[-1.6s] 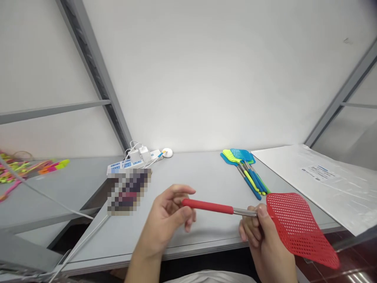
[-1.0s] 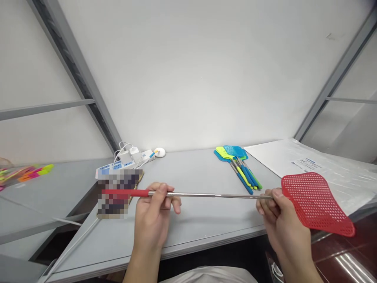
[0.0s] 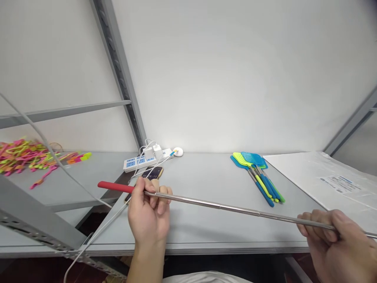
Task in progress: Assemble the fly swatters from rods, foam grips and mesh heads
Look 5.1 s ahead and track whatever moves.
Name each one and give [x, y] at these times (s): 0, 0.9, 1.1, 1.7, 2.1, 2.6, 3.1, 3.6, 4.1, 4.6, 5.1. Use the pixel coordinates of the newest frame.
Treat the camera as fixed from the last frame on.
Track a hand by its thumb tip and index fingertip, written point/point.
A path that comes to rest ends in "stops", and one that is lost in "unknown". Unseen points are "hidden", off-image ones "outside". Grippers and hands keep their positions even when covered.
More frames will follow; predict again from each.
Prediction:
red telescopic fly swatter: [277, 218] [311, 230] [313, 224] [288, 219] [321, 232] [267, 206] [261, 210] [248, 200] [236, 214] [271, 184] [255, 158]
left hand: [144, 177]/[151, 194] [198, 192]/[213, 212] [185, 183]/[194, 203] [143, 179]/[153, 193] [181, 193]/[197, 212] [131, 183]/[139, 200] [159, 189]/[170, 208] [146, 189]/[161, 207] [138, 228]/[170, 251] [201, 189]/[202, 203] [219, 202]/[218, 228]
right hand: [323, 210]/[334, 240] [275, 208]/[282, 241] [286, 206]/[296, 238] [297, 204]/[308, 235] [250, 208]/[250, 235] [328, 193]/[299, 179] [271, 190]/[251, 178] [270, 187]/[242, 173] [253, 190]/[235, 181] [286, 165]/[264, 162] [253, 129]/[253, 157]

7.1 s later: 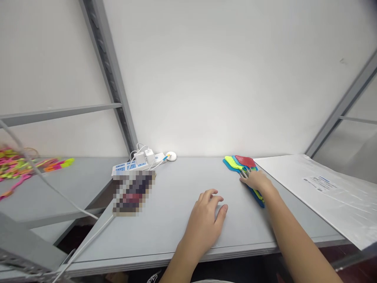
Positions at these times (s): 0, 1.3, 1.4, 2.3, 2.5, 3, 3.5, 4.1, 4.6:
red telescopic fly swatter: hidden [182, 173] [182, 172] [193, 172] [193, 172] [193, 172] [196, 172] [210, 186] [219, 188]
bunch of blue and green fly swatters: [244, 174] [196, 173] [196, 172] stops
left hand: [224, 206]/[227, 203] [202, 177]/[199, 167] [202, 177]/[199, 167] [211, 194]/[209, 194] [211, 196]/[209, 197] [208, 192]/[204, 196] [192, 172]/[194, 171] [208, 185]/[210, 185] [216, 205]/[218, 180]

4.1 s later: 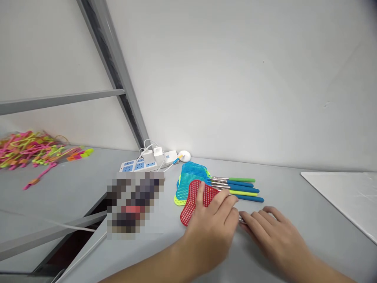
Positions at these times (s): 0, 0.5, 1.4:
red telescopic fly swatter: [233, 215] [247, 221] [260, 250]
left hand: [231, 219]/[234, 217] [241, 256]/[247, 213] outside/[250, 243]
right hand: [247, 224]/[240, 217] [261, 223]/[251, 218] unknown

